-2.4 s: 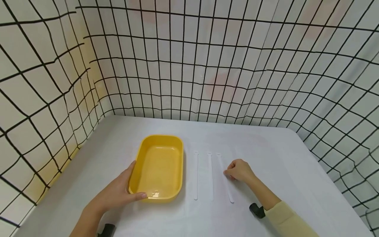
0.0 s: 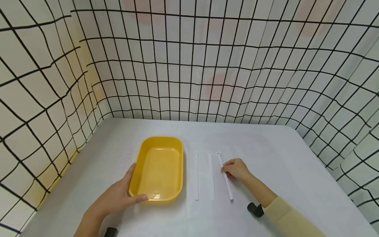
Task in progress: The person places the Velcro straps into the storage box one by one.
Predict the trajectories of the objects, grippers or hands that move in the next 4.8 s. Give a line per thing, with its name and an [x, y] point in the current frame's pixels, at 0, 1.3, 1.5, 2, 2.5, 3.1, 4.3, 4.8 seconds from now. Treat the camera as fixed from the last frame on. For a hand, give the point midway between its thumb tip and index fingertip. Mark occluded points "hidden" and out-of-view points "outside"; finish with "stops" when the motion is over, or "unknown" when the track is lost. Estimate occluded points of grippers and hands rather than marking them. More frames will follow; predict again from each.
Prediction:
white Velcro strap: [225, 176] [222, 170] [219, 169] [215, 167] [209, 165] [201, 164] [188, 161] [182, 160]
right hand: [225, 169] [221, 162] [220, 161] [216, 159] [212, 157] [204, 156] [191, 153] [186, 151]

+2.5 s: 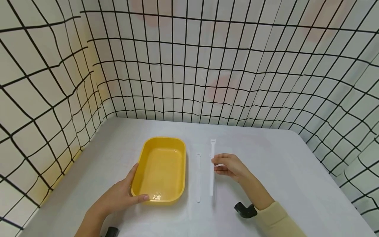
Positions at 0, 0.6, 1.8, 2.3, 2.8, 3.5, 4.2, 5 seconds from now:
white Velcro strap: [212, 167] [203, 166] [191, 163] [185, 161] [180, 161] [170, 160] [161, 162] [150, 167]
right hand: [215, 160] [207, 158] [194, 154] [189, 153] [183, 152] [175, 151] [165, 153] [154, 158]

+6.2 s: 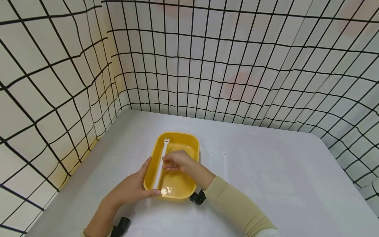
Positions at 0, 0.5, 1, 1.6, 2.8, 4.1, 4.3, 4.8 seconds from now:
right hand: [165, 158] [165, 159] [165, 162] [166, 163] [165, 162] [201, 150] [211, 151] [228, 156]

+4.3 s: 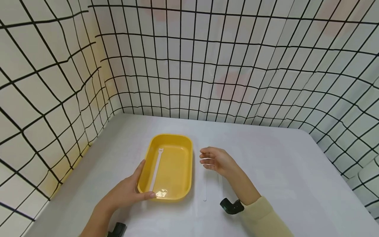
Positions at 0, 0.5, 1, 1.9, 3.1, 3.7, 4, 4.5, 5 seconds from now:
white Velcro strap: [220, 177] [220, 177] [220, 177] [220, 177] [222, 177] [221, 174] [221, 169] [218, 167] [215, 163]
right hand: [203, 151] [220, 154] [226, 160] [226, 164] [221, 166] [221, 164] [220, 159] [219, 156] [218, 154]

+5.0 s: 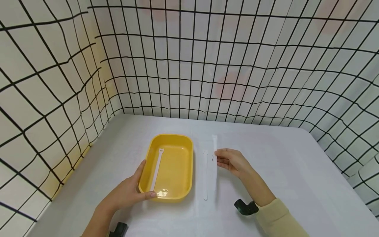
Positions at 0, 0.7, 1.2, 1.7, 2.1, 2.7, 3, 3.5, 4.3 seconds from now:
white Velcro strap: [215, 163] [209, 160] [206, 159] [201, 157] [194, 157] [186, 159] [184, 160] [177, 159] [172, 161]
right hand: [218, 153] [213, 150] [210, 148] [204, 147] [198, 147] [190, 149] [187, 149] [182, 149] [176, 151]

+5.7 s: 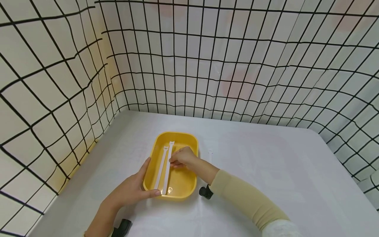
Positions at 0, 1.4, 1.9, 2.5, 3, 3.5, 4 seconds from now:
right hand: [172, 160] [172, 165] [172, 165] [173, 165] [174, 161] [178, 153] [190, 154]

